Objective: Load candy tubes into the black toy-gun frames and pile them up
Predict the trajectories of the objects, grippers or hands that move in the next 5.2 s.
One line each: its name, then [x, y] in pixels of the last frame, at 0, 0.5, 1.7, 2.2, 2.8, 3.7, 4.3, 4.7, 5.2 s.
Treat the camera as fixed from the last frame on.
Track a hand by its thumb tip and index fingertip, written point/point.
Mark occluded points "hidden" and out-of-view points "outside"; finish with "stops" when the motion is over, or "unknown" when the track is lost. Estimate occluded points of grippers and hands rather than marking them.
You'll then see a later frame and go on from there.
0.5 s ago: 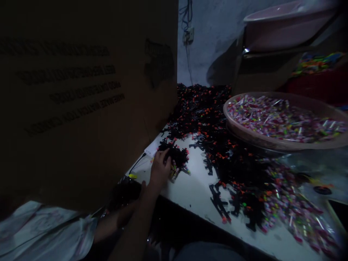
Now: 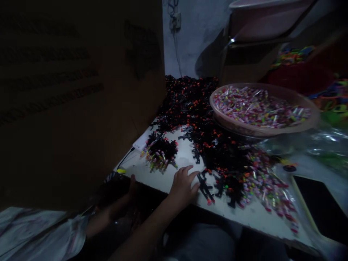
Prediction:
black toy-gun frame with orange tips: [206, 187] [206, 191] [204, 193] [207, 198] [204, 202] [164, 151] [160, 141] hidden hidden
pink-capped candy tube: hidden hidden [230, 219] [228, 218] [223, 223] hidden hidden hidden hidden
left hand: [196, 183]/[198, 172] [208, 193]/[208, 179] [219, 210]/[209, 192] [224, 215]/[212, 198] [220, 212]/[211, 204] [174, 160]/[170, 151] [164, 143]/[160, 137] [203, 181]/[204, 169] [208, 177]/[207, 173]

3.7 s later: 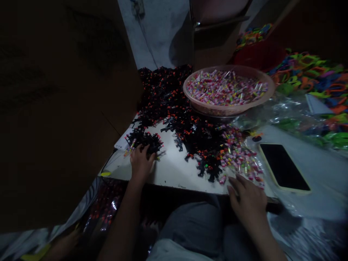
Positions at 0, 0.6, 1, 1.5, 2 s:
black toy-gun frame with orange tips: [142, 147] [137, 138] hidden hidden hidden
left hand: [154, 153]/[150, 146] [141, 140]/[137, 134] [183, 167]/[183, 156] [187, 162]/[186, 159] [178, 169]/[175, 165]

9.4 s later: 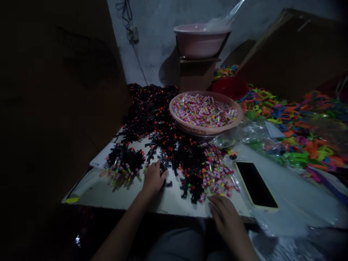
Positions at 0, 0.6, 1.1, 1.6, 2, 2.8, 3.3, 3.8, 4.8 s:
black toy-gun frame with orange tips: [163, 164] [164, 167] [178, 190] [173, 197] [173, 202] [174, 205] [172, 206] [171, 204] hidden
pink-capped candy tube: hidden [225, 202] [197, 208] [196, 212] [197, 217] [201, 223] [195, 223] [189, 216] hidden
left hand: [165, 171]/[162, 161] [167, 173]/[165, 174] [195, 205]/[188, 198] [195, 213]/[185, 204] [193, 216]/[183, 206] [199, 224]/[185, 212] [193, 224]/[185, 214] [187, 213]/[185, 209] [158, 188]/[162, 177]
right hand: [212, 206]/[208, 199] [223, 207]/[221, 194] [204, 214]/[199, 205] [202, 216]/[199, 212] [203, 221]/[199, 218] [208, 227]/[204, 227] [201, 229]/[196, 228] [188, 222]/[188, 219] [218, 204]/[216, 199]

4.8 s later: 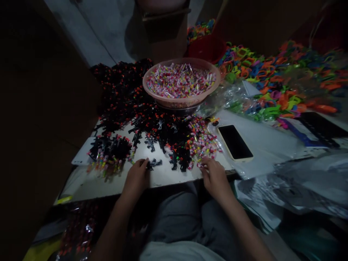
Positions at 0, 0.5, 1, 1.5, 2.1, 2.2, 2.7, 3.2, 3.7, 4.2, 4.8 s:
black toy-gun frame with orange tips: [152, 165] [162, 182] [157, 177] [157, 180] [160, 181] [159, 180] [95, 146] hidden hidden hidden hidden
pink-capped candy tube: [202, 165] [182, 185] [178, 184] [179, 184] [178, 186] [177, 187] hidden hidden hidden hidden hidden
black toy-gun frame with orange tips: hidden hidden hidden hidden hidden hidden hidden hidden [158, 149] [161, 165] [160, 170]
pink-capped candy tube: hidden hidden hidden hidden hidden hidden hidden hidden [202, 168] [193, 172] [179, 181]
left hand: [147, 170]/[149, 160] [165, 187]/[162, 180] [172, 183]/[169, 179] [174, 186]/[169, 183] [173, 182]/[174, 178] [174, 181]/[175, 178] [104, 150]/[101, 148] [167, 163]/[165, 154] [161, 151]/[155, 138] [158, 173]/[156, 159] [174, 179]/[165, 170]
right hand: [202, 168]/[200, 165] [175, 185]/[173, 185] [180, 186]/[179, 182] [181, 188]/[182, 185] [178, 188]/[178, 187] [178, 188]/[177, 189] [200, 168]/[195, 161] [199, 169]/[195, 165] [202, 168]/[200, 163] [196, 175]/[192, 173] [183, 183]/[181, 179]

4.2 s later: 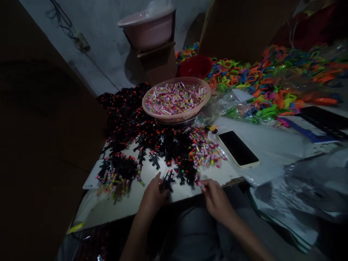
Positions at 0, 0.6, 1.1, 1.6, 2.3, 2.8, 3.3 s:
black toy-gun frame with orange tips: [167, 181] [166, 186] [168, 188] [168, 189] [141, 173] hidden hidden
pink-capped candy tube: [200, 184] [187, 196] [188, 195] [187, 201] hidden hidden hidden
black toy-gun frame with orange tips: hidden hidden hidden hidden hidden [174, 174] [162, 181]
pink-capped candy tube: hidden hidden hidden hidden hidden [198, 184] [188, 190]
left hand: [166, 189]/[162, 174] [180, 194]/[171, 186] [183, 195]/[172, 188] [180, 196]/[172, 188] [148, 181]/[144, 179] [177, 178]/[170, 167] [166, 191]/[166, 181]
right hand: [204, 188]/[199, 186] [191, 197]/[188, 194] [194, 197]/[189, 197] [186, 203]/[182, 200] [195, 189]/[192, 179] [202, 183]/[199, 183] [191, 192]/[186, 192]

